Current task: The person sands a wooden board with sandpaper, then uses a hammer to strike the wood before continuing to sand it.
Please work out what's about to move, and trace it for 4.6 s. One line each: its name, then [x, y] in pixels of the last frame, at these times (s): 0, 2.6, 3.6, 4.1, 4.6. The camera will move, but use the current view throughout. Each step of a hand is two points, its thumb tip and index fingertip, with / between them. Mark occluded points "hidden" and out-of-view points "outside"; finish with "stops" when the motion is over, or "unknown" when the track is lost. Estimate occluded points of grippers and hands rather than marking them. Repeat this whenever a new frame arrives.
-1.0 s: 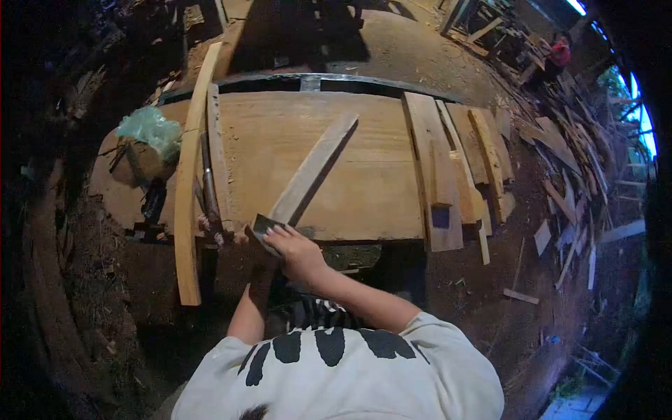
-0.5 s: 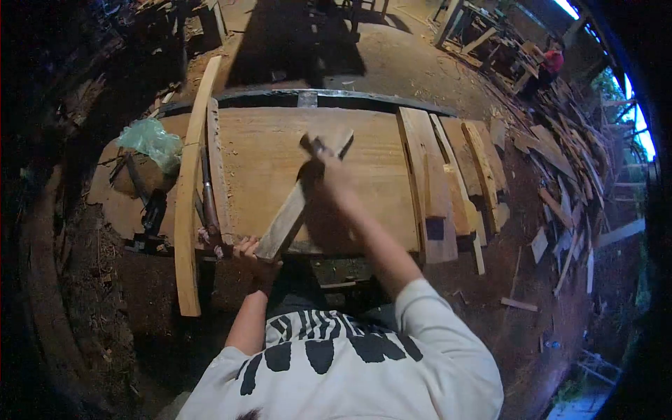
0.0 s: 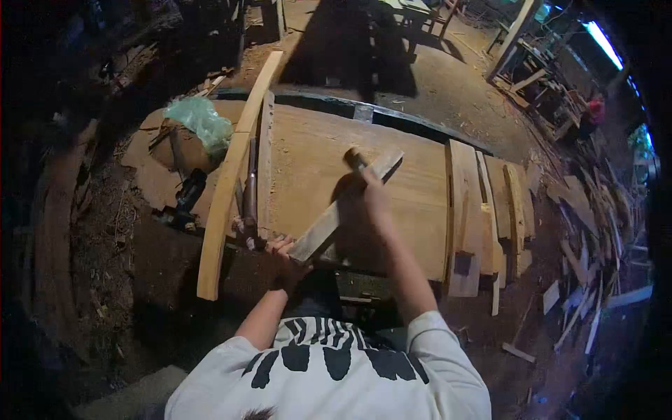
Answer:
dark sandpaper sheet: [358, 163] [320, 213] [401, 159] [343, 196] [304, 242]
right hand: [365, 171]/[361, 169] [326, 229]/[323, 220] [404, 159]/[392, 166] [355, 204]/[346, 201] [316, 259]/[310, 241]

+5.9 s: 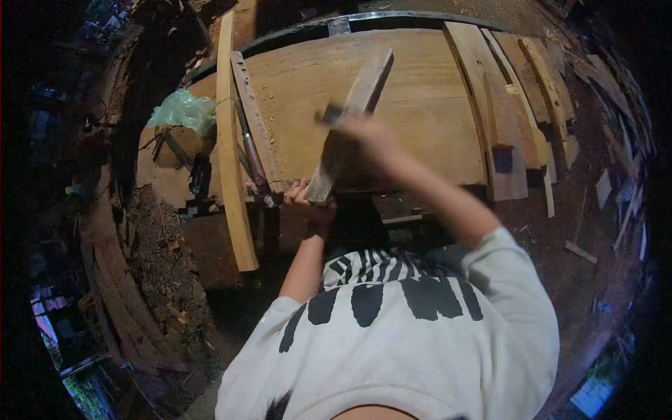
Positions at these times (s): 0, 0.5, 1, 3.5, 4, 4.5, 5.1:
short wooden board: [351, 118] [350, 126] stops
dark sandpaper sheet: [333, 115] [393, 47] [457, 134] [348, 77] [316, 184] [307, 197] [330, 131]
left hand: [334, 197]/[309, 184] [337, 201]/[309, 188] [338, 201]/[322, 179] [333, 213]/[320, 211] [327, 208]/[318, 207] stops
right hand: [346, 141]/[340, 129] [399, 68]/[400, 64] [454, 157]/[458, 154] [354, 102]/[352, 99] [339, 187]/[324, 181] [337, 198]/[320, 189] [347, 155]/[342, 139]

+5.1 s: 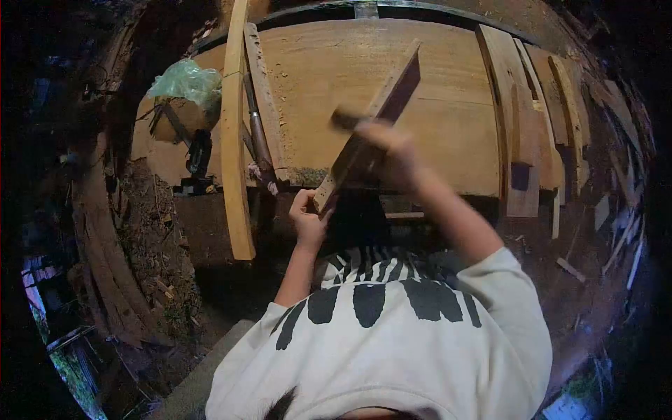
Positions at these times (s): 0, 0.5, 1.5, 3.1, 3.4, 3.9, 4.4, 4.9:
dark sandpaper sheet: [352, 122] [399, 48] [316, 194] [400, 58] [357, 102] [338, 146] [378, 89] [335, 200]
right hand: [367, 151]/[364, 133] [402, 78]/[402, 71] [340, 206]/[331, 194] [403, 80]/[406, 87] [371, 128]/[368, 114] [359, 165]/[335, 137] [373, 115]/[370, 90] [339, 212]/[327, 192]

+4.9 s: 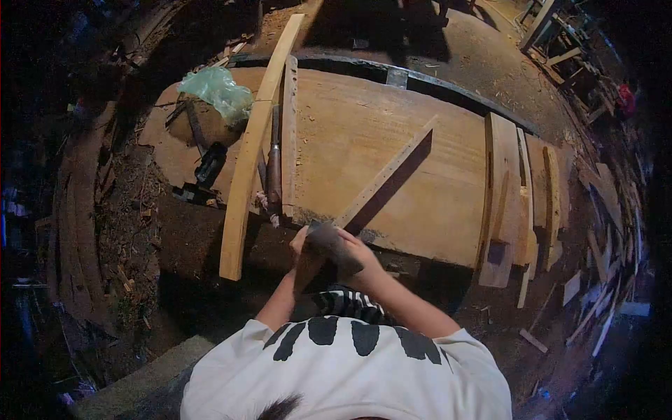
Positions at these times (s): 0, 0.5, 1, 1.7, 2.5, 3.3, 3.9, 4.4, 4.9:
short wooden board: [382, 182] [378, 183] [378, 187] [381, 183] [359, 206] [358, 211] [358, 206] [356, 203] [365, 196]
dark sandpaper sheet: [332, 246] [407, 150] [407, 160] [376, 187] hidden [344, 207] [413, 140] [412, 147] [345, 199]
left hand: [333, 242]/[324, 238] [334, 241]/[323, 238] [335, 240]/[323, 237] [328, 242]/[321, 238] [341, 240]/[328, 217] [317, 251]/[311, 238] [317, 252]/[311, 238] [317, 248]/[312, 233] [310, 249]/[306, 232]
right hand: [333, 257]/[327, 237] [390, 174]/[396, 165] [392, 172]/[390, 160] [370, 207]/[373, 185] [373, 188]/[379, 167] [339, 228]/[336, 215] [401, 160]/[409, 157] [401, 170]/[405, 155] [341, 218]/[345, 195]

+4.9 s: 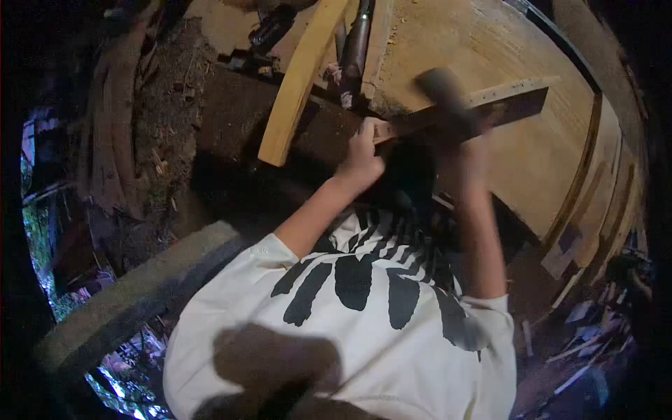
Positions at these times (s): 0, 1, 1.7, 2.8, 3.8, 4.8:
short wooden board: [469, 107] [476, 99] [476, 98] [481, 102] [459, 101] [452, 117]
dark sandpaper sheet: [446, 101] [474, 78] [513, 72] [391, 134] [503, 77] [468, 107]
left hand: [382, 148]/[383, 125] [388, 141]/[379, 121] [387, 141]/[383, 120] [395, 141]/[392, 127] [389, 127]/[387, 101] [400, 140]/[400, 121]
right hand: [435, 122]/[447, 96] [458, 112]/[477, 97] [493, 96]/[510, 80] [400, 158]/[393, 133] [484, 95]/[492, 80] [458, 123]/[471, 109]

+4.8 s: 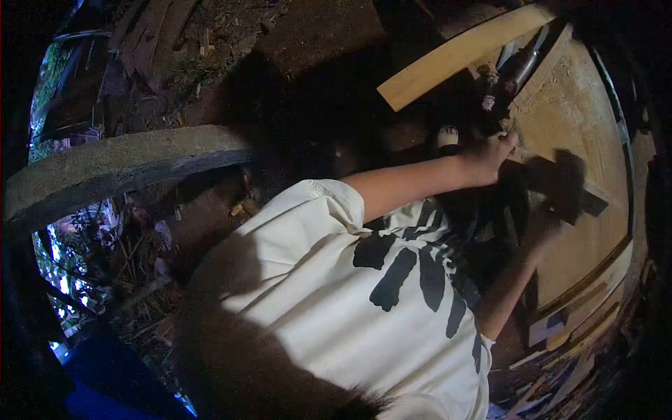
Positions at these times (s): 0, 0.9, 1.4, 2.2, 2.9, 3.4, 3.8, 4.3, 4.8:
short wooden board: [556, 183] [561, 183] [568, 181] [575, 187] [565, 180] [571, 182] [569, 178] [568, 180] [584, 189]
dark sandpaper sheet: [568, 184] [565, 169] [601, 187] [559, 161] [514, 153] [590, 178] [614, 201] [588, 190] [610, 260]
left hand: [506, 167]/[517, 153] [498, 167]/[508, 151] [499, 164]/[512, 146] [507, 167]/[516, 150] [492, 159]/[504, 138] [504, 164]/[510, 147] [493, 164]/[508, 145] [498, 165]/[509, 144] [517, 185]/[540, 160]
right hand: [556, 189]/[568, 186] [546, 187]/[556, 184] [581, 206]/[589, 200] [550, 184]/[562, 176] [515, 178]/[534, 159] [574, 192]/[585, 191] [591, 206]/[597, 211] [575, 201]/[584, 201] [611, 248]/[601, 247]

